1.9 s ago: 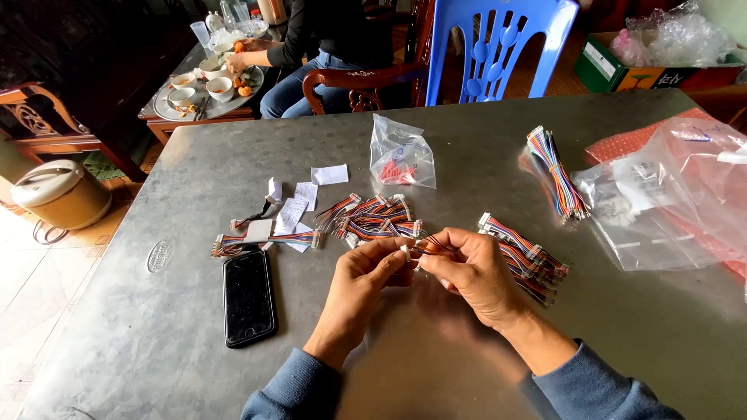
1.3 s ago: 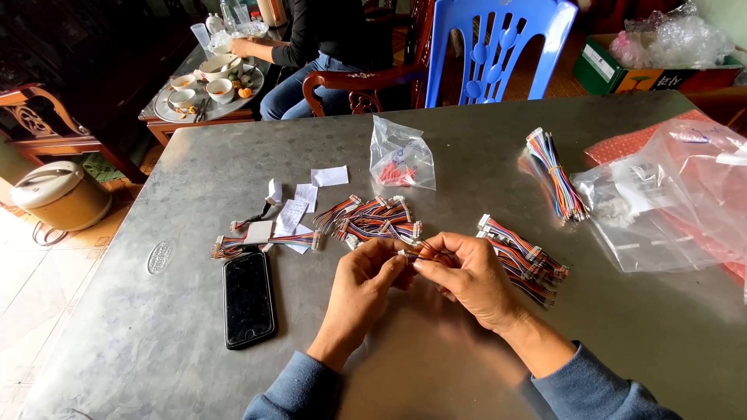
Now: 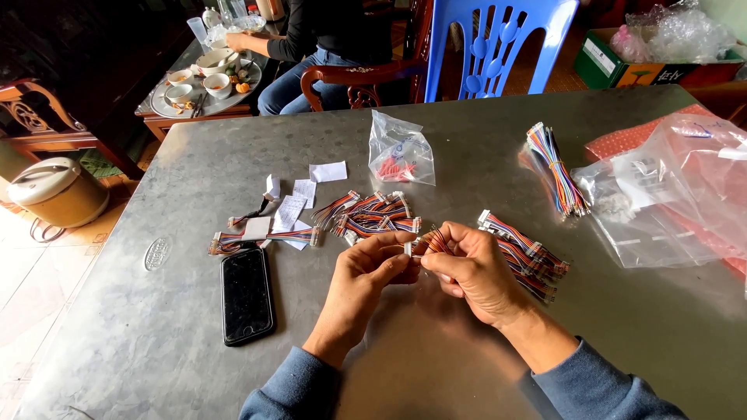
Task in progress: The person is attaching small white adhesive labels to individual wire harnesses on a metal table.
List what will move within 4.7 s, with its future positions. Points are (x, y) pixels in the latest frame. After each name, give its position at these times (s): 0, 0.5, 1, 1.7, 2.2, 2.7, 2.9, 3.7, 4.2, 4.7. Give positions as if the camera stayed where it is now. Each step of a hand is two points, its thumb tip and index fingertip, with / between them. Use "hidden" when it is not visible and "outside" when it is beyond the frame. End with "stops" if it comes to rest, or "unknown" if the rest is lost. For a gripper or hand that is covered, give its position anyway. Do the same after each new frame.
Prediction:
left hand: (406, 257)/(412, 235) (406, 258)/(413, 237) (408, 250)/(413, 245) (407, 261)/(412, 238) (408, 260)/(413, 242) (412, 250)/(414, 250) (412, 252)/(416, 249) stops

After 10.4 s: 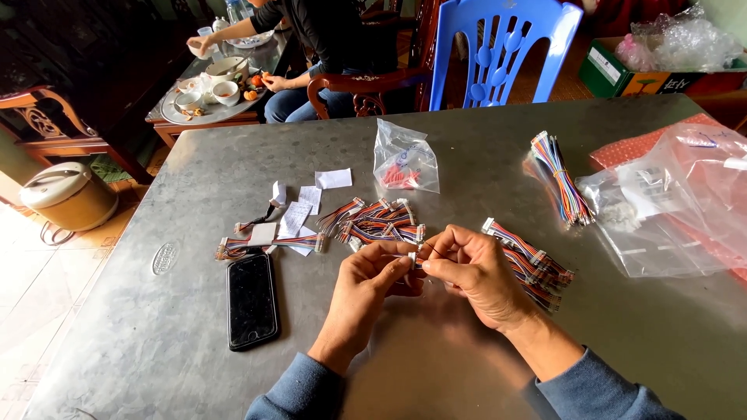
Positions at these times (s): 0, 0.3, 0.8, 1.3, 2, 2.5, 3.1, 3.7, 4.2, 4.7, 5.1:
multicolored wire harness with white connectors: hidden hidden hidden hidden hidden hidden hidden hidden (398, 227) (403, 233) (414, 224)
left hand: (409, 258)/(416, 253) (408, 259)/(413, 254) (408, 259)/(414, 257) (409, 260)/(415, 259) (410, 262)/(416, 261) (410, 263)/(414, 262) (410, 262)/(415, 261) (401, 254)/(406, 243) (373, 265)/(380, 235) (376, 262)/(380, 243) (382, 259)/(380, 248)
right hand: (425, 266)/(439, 266) (424, 265)/(436, 268) (424, 261)/(431, 264) (420, 265)/(428, 264) (429, 262)/(438, 265) (429, 264)/(440, 270) (427, 269)/(438, 273) (437, 252)/(445, 250) (445, 244)/(428, 222) (429, 240)/(418, 229) (446, 222)/(430, 211)

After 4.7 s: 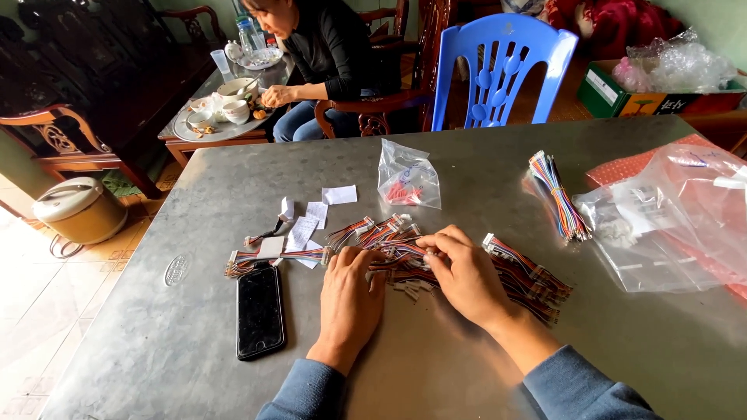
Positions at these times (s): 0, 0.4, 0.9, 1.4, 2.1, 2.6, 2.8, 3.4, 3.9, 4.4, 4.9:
multicolored wire harness with white connectors: (405, 247) (415, 238) (412, 250) (428, 250) (415, 250) (439, 249) (433, 262) (443, 251) (441, 255) (430, 261) (431, 264)
multicolored wire harness with loose ends: hidden hidden hidden (388, 258) (413, 295) (416, 294) (407, 285) stops
left hand: (379, 276)/(382, 257) (384, 273)/(383, 262) (380, 271)/(371, 252) (377, 275)/(380, 254) (412, 273)/(410, 276) (399, 263)/(406, 275) (363, 267)/(372, 273) (376, 283)/(375, 281) (407, 270)/(410, 263) (400, 264)/(410, 251) (408, 266)/(414, 253)
right hand: (429, 254)/(420, 244) (446, 237)/(430, 227) (439, 256)/(427, 249) (447, 253)/(434, 250) (418, 266)/(415, 268) (423, 250)/(419, 251) (419, 270)/(417, 272) (435, 262)/(434, 260) (428, 270)/(429, 265) (421, 275)/(428, 272) (415, 280)/(425, 278)

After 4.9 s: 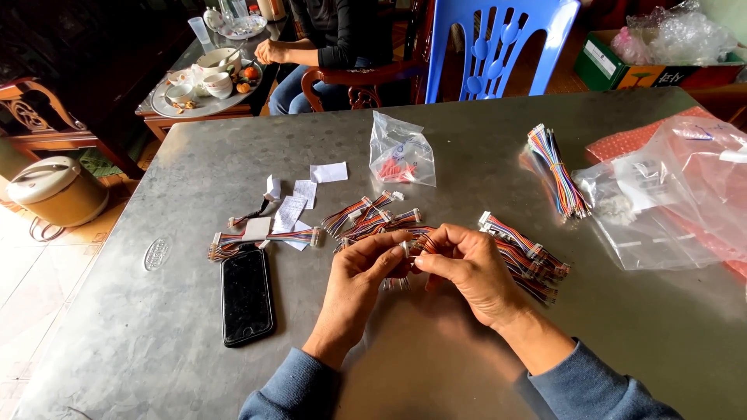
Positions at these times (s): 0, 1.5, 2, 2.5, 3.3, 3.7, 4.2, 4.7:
left hand: (403, 247)/(409, 233) (404, 259)/(412, 239) (405, 259)/(415, 243) (404, 263)/(413, 246) (411, 249)/(414, 248) (411, 253)/(415, 247) (409, 261)/(414, 238) (405, 261)/(415, 243)
right hand: (410, 262)/(421, 260) (425, 260)/(437, 258) (424, 261)/(434, 257) (418, 264)/(427, 260) (414, 261)/(419, 257) (418, 258)/(425, 254) (419, 261)/(429, 257) (419, 262)/(428, 261)

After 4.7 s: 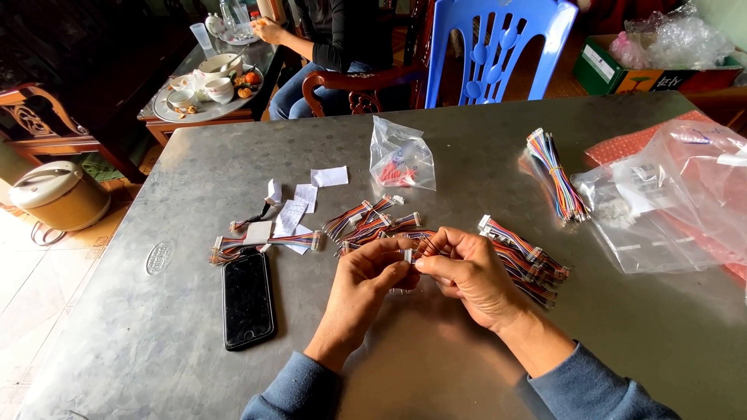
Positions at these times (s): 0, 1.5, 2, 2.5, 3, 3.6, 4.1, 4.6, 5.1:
left hand: (405, 264)/(415, 246) (407, 262)/(415, 242) (406, 259)/(414, 249) (410, 255)/(413, 263) (405, 260)/(420, 245) (407, 261)/(420, 244) (410, 255)/(413, 263) (407, 258)/(418, 246) (406, 257)/(417, 249)

